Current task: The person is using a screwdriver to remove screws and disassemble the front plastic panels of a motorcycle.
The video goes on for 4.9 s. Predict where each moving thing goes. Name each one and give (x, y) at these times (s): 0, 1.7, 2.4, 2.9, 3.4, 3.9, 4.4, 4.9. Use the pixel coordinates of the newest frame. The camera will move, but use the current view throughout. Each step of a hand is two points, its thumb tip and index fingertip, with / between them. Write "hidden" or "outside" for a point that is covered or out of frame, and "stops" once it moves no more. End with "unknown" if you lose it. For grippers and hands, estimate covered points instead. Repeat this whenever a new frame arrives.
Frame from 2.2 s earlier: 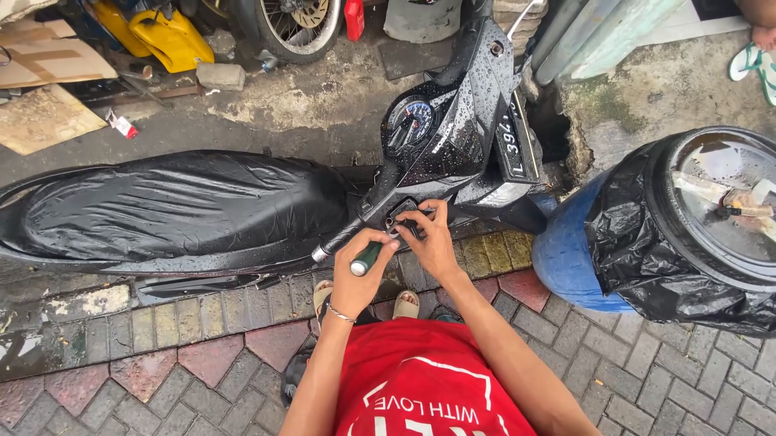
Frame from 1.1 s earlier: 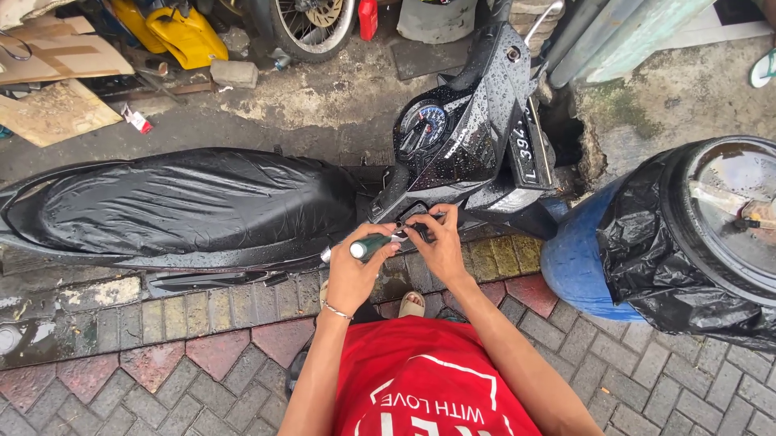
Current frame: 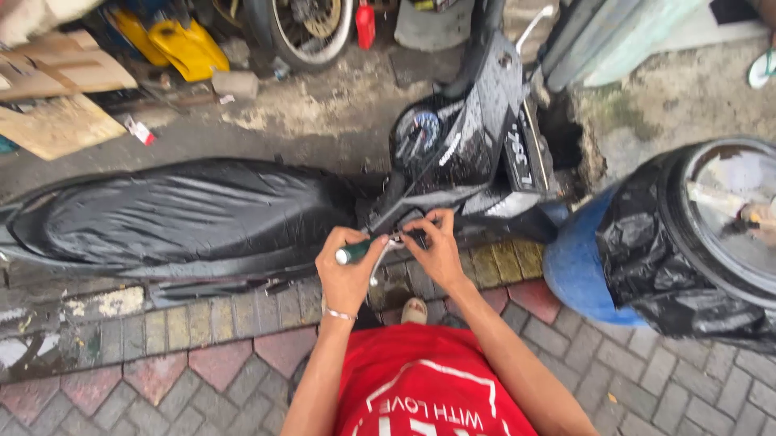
green-handled screwdriver: (358, 251) (358, 258) (361, 263) (357, 256) (372, 254) (378, 263) (370, 256) (366, 274)
left hand: (385, 236)/(361, 248) (383, 251)/(373, 251) (382, 256)/(370, 254) (381, 246)/(367, 245) (395, 248)/(383, 243) (400, 258)/(399, 251) (394, 248)/(391, 245) (392, 262)/(392, 260)

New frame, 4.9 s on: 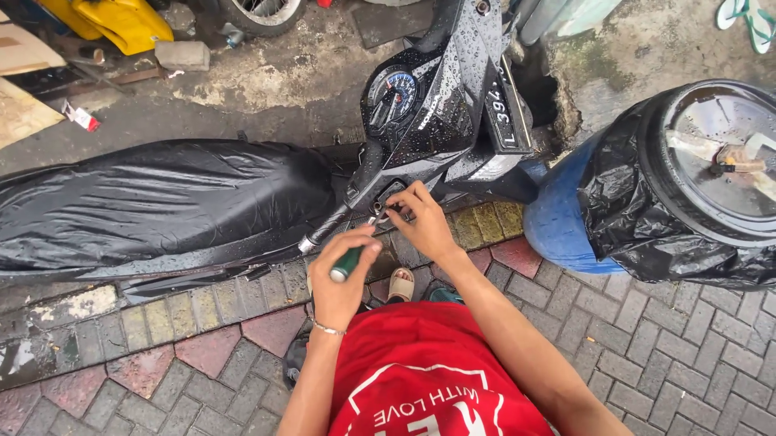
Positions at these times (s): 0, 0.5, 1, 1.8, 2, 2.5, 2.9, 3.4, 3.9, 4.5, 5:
green-handled screwdriver: (350, 258) (355, 238) (351, 243) (348, 246) (352, 250) (353, 248) (346, 235) (345, 242) (339, 234) (338, 233) (340, 249)
left hand: (377, 243)/(377, 240) (380, 232)/(368, 224) (374, 220)/(359, 214) (359, 224)/(343, 253) (364, 230)/(345, 260) (373, 250)/(369, 229) (370, 230)/(354, 219) (379, 229)/(369, 231) (363, 232)/(354, 222) (369, 206)/(352, 227) (360, 240)/(353, 231)
right hand: (388, 212)/(389, 203) (391, 217)/(390, 200) (387, 212)/(385, 205) (389, 213)/(388, 204) (389, 212)/(388, 204) (388, 215)/(389, 203) (392, 217)/(406, 184) (391, 210)/(401, 182) (393, 208)/(402, 184) (387, 216)/(389, 185) (390, 211)/(385, 185)

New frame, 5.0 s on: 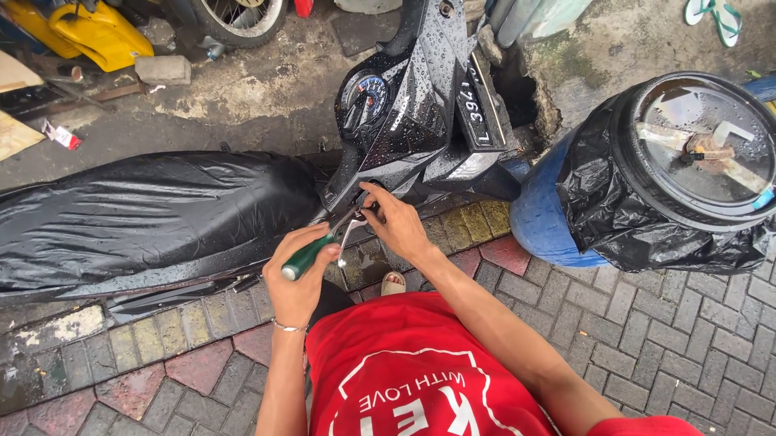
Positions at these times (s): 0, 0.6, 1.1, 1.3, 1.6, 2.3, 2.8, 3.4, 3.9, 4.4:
green-handled screwdriver: (314, 251) (268, 287) (274, 300) (280, 295) (284, 293) (232, 325) outside outside (108, 336) (208, 218)
left hand: (334, 242)/(326, 233) (279, 277)/(285, 270) (284, 292)/(290, 285) (291, 288)/(295, 282) (296, 284)/(301, 280) (246, 310)/(253, 307) (246, 426)/outside (156, 434)/outside (129, 320)/(130, 316) (228, 275)/(220, 219)
right hand: (367, 213)/(360, 188) (366, 211)/(356, 195) (368, 220)/(350, 198) (364, 214)/(351, 199) (366, 214)/(349, 204) (296, 225)/(286, 203) (202, 217)/(205, 217) (209, 205)/(209, 205) (198, 206)/(204, 203) (219, 203)/(219, 215)

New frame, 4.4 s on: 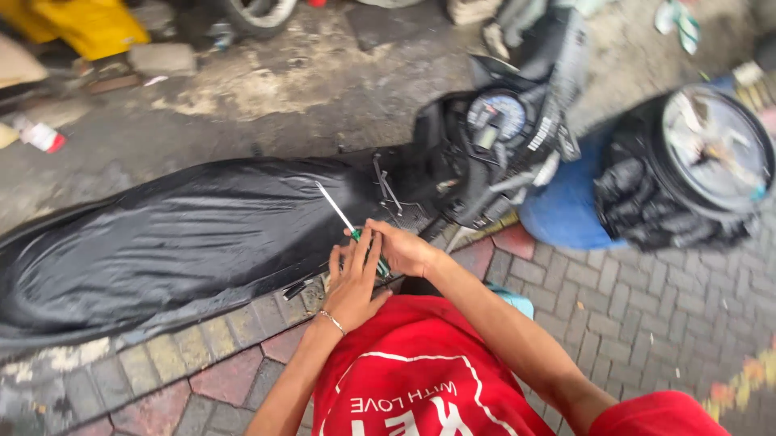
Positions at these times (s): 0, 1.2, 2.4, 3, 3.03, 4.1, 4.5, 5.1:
green-handled screwdriver: (355, 234) (603, 211) (535, 208) (518, 206) (518, 206) (537, 200) (580, 213) (604, 221)
black brake reservoir cap: (496, 208) (501, 203) (489, 269) (498, 268) (498, 268) (497, 266) (518, 258) (556, 263)
gray plastic reservoir insert: hidden hidden (502, 268) (511, 268) (511, 267) (509, 265) (556, 230) (592, 240)
left hand: (389, 288)/(380, 235) (515, 207)/(508, 197) (489, 265)/(488, 250) (496, 267)/(495, 245) (496, 266)/(495, 246) (498, 259)/(501, 245) (555, 247)/(548, 238) (596, 257)/(591, 261)
right hand: (367, 218)/(349, 228) (583, 212)/(595, 225) (534, 211)/(530, 203) (526, 214)/(521, 203) (526, 214)/(521, 203) (533, 213)/(535, 209) (569, 230)/(568, 237) (592, 240)/(593, 238)

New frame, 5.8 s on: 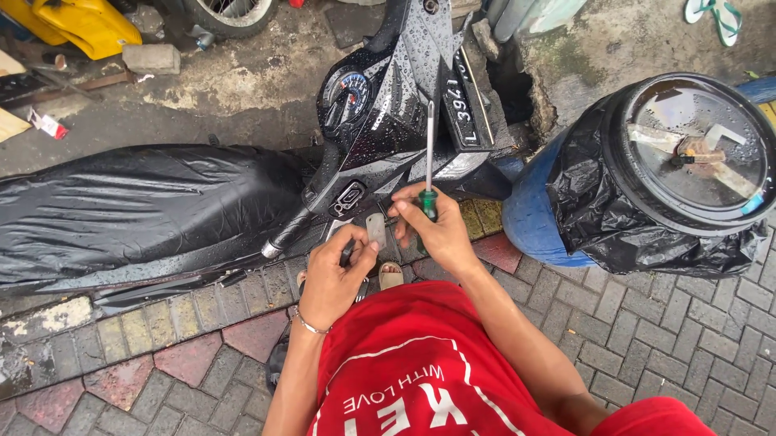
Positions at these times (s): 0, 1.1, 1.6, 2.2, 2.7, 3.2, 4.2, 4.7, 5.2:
green-handled screwdriver: (428, 190) (419, 211) (431, 204) (419, 207) (423, 187) (424, 199) (422, 195) (429, 226) (434, 230)
black brake reservoir cap: (347, 253) (365, 254) (361, 246) (358, 249) (355, 251) (355, 249) (361, 239) (368, 269) (359, 265)
gray plastic reservoir insert: (376, 230) (386, 221) (383, 214) (383, 213) (388, 218) (386, 217) (389, 215) (394, 246) (409, 237)
left hand: (374, 246)/(370, 251) (384, 240)/(383, 240) (380, 232)/(378, 237) (379, 230)/(378, 233) (379, 232)/(379, 230) (364, 218)/(370, 222) (371, 220)/(375, 221) (375, 254)/(380, 255) (361, 260)/(370, 238)
right hand: (399, 204)/(392, 200) (392, 226)/(392, 214) (412, 216)/(406, 209) (396, 222)/(401, 208) (382, 215)/(395, 197) (414, 219)/(391, 190) (399, 223)/(399, 209) (411, 249)/(399, 223) (413, 237)/(403, 233)

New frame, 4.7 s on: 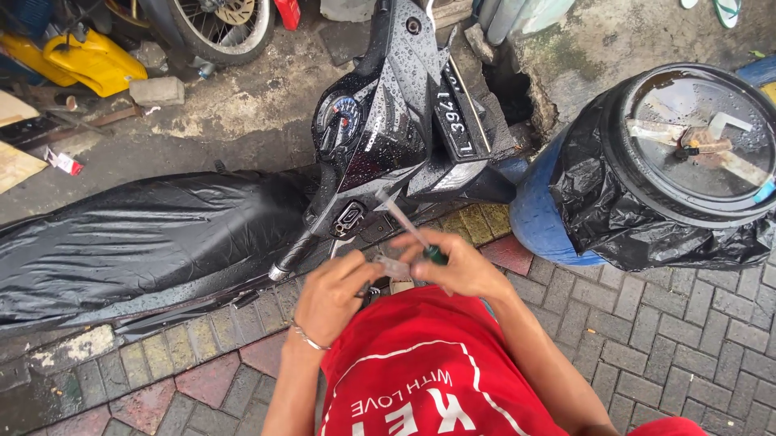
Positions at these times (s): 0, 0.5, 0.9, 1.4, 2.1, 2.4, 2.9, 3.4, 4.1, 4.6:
green-handled screwdriver: (424, 245) (431, 247) (430, 248) (433, 251) (414, 265) (405, 265) (403, 269) (415, 252) (412, 250) (447, 244)
black brake reservoir cap: (367, 291) (359, 288) (362, 281) (357, 287) (366, 326) (373, 332) (370, 315) (359, 309) (370, 306) (370, 306)
gray plastic reservoir insert: (392, 266) (406, 255) (404, 256) (406, 257) (387, 275) (381, 272) (379, 286) (366, 279) stops
left hand: (374, 275)/(378, 276) (360, 283)/(369, 259) (361, 291)/(359, 252) (355, 279)/(365, 264) (368, 285)/(385, 303) (389, 305)/(376, 289) (361, 275)/(373, 295) (349, 270)/(362, 289) (360, 270)/(367, 285) (359, 278)/(367, 280)
right hand: (407, 269)/(395, 243) (410, 255)/(400, 252) (410, 257)/(402, 248) (412, 258)/(404, 250) (392, 274)/(383, 264) (379, 281)/(374, 262) (379, 296)/(394, 295) (387, 272)/(385, 261) (385, 263)/(387, 260) (424, 252)/(417, 248)

